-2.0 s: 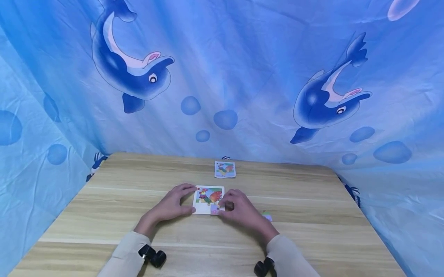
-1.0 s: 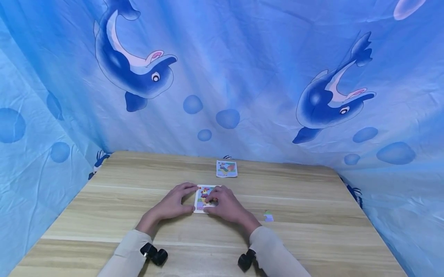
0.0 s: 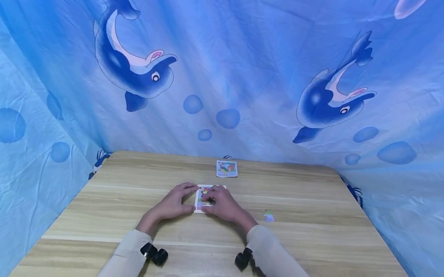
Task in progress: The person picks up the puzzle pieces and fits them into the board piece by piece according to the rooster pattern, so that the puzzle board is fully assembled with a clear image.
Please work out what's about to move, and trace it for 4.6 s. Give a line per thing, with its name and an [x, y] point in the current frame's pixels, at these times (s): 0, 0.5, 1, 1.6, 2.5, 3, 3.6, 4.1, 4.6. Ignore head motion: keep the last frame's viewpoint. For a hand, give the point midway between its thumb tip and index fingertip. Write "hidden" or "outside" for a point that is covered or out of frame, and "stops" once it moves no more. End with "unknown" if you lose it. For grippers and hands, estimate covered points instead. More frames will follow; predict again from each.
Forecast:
yellow and purple puzzle piece: hidden hidden [251, 220] [251, 220] [251, 220] [251, 220] [249, 219] [249, 217] [236, 209]
right hand: [196, 207] [196, 207] [196, 206] [196, 206] [220, 202] [250, 219] [249, 222] [248, 220] [234, 213]

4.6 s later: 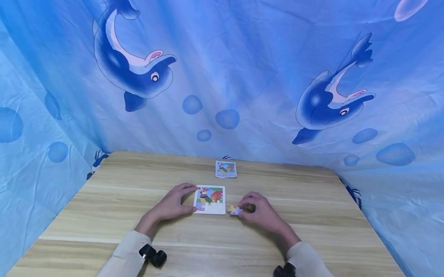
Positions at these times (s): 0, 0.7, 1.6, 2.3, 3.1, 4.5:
yellow and purple puzzle piece: [235, 210] [214, 206] [210, 206] stops
right hand: [233, 214] [212, 208] [207, 210] [204, 208] [203, 209] [259, 213]

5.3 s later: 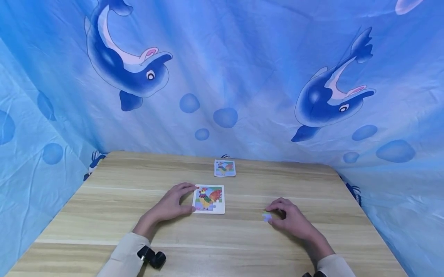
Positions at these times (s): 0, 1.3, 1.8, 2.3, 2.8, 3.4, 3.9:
lavender puzzle piece with green tip: [267, 216] [247, 210] [227, 205] [218, 206] stops
right hand: [263, 219] [243, 212] [223, 207] [215, 209] stops

